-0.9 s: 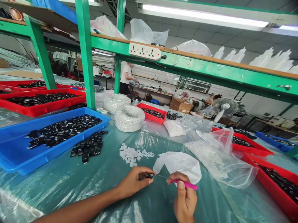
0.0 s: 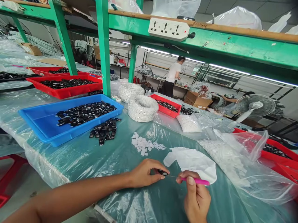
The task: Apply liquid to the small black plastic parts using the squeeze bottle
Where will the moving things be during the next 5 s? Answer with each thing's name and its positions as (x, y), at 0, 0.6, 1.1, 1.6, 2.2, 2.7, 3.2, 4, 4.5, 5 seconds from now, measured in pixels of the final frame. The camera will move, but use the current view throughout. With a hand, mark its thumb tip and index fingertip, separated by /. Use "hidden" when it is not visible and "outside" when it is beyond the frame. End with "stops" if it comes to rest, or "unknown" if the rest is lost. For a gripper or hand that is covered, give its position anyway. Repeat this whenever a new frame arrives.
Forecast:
small black plastic part: (163, 173) (163, 173) (162, 171) (160, 164) (162, 112) (159, 104) (143, 97) (130, 95) (102, 135) (104, 167)
pink-handled pick tool: (197, 181) (193, 205) (208, 178) (186, 170) (184, 168) stops
left hand: (166, 178)/(172, 175) (166, 177)/(171, 174) (165, 176)/(170, 173) (164, 168)/(167, 165) (164, 116)/(162, 112) (160, 106)/(159, 102) (145, 99)/(144, 95) (133, 98)/(132, 93) (106, 142)/(107, 131) (109, 172)/(112, 159)
right hand: (189, 180)/(181, 179) (180, 194)/(175, 189) (198, 173)/(193, 165) (198, 172)/(190, 161) (191, 163)/(188, 153) (191, 164)/(184, 154) (193, 164)/(186, 155) (197, 164)/(191, 155) (192, 168)/(185, 158) (189, 175)/(181, 164)

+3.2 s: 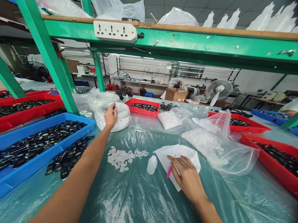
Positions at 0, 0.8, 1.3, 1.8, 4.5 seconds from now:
small black plastic part: (114, 107) (93, 109) (47, 175) (58, 219) hidden
left hand: (117, 109)/(115, 104) (97, 112)/(96, 107) (50, 185)/(59, 165) outside/(72, 201) unknown
right hand: (174, 165)/(167, 158) (177, 166)/(170, 157) (173, 172)/(164, 163) (169, 183)/(157, 174) (150, 206)/(146, 199)

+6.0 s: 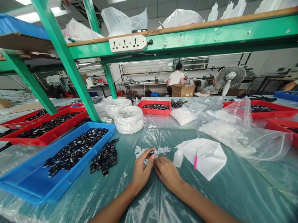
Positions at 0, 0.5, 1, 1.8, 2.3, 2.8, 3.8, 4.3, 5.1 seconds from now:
small black plastic part: (152, 152) (164, 166) (164, 170) (152, 154) (153, 154) (156, 158) (161, 163) (165, 170) (164, 173)
small white plastic insert: hidden (170, 162) hidden hidden hidden hidden hidden (167, 169) (167, 173)
left hand: (154, 156)/(155, 150) (166, 169)/(171, 169) (166, 173)/(165, 183) (156, 156)/(160, 155) (155, 156)/(159, 156) (159, 159)/(162, 158) (164, 167)/(166, 170) (166, 172)/(167, 181) (166, 176)/(168, 183)
right hand: (157, 165)/(154, 165) (173, 167)/(170, 162) (171, 172)/(166, 166) (167, 168)/(163, 159) (168, 164)/(165, 155) (167, 165)/(162, 166) (172, 161)/(169, 161) (170, 164)/(164, 164) (168, 170)/(165, 170)

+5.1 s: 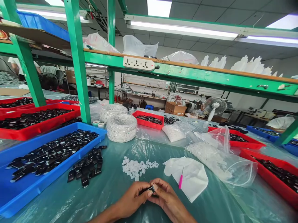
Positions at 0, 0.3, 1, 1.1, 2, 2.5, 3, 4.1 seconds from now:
small white plastic insert: (154, 189) (154, 182) hidden hidden hidden hidden hidden hidden
left hand: (154, 191)/(153, 200) (152, 188)/(151, 195) (98, 136)/(82, 135) (114, 148)/(102, 138) (168, 188)/(174, 182) (164, 187)/(170, 181) (163, 184)/(162, 168) (160, 186)/(151, 197)
right hand: (155, 185)/(153, 186) (157, 181)/(153, 179) (154, 182)/(151, 184) (154, 181)/(151, 180) (153, 192)/(147, 192) (151, 198)/(146, 193) (153, 194)/(147, 179) outside/(143, 183)

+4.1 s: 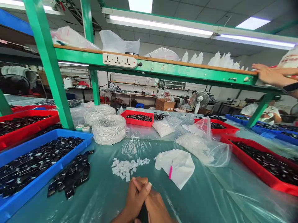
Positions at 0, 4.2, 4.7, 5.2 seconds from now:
right hand: (138, 220)/(133, 182) (144, 202)/(147, 170) (173, 178)/(189, 165) (171, 177)/(179, 156)

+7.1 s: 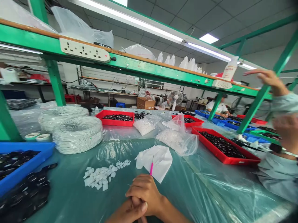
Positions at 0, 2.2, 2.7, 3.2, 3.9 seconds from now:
small translucent squeeze bottle: (140, 162) (140, 162) (140, 162) (141, 167) (140, 168)

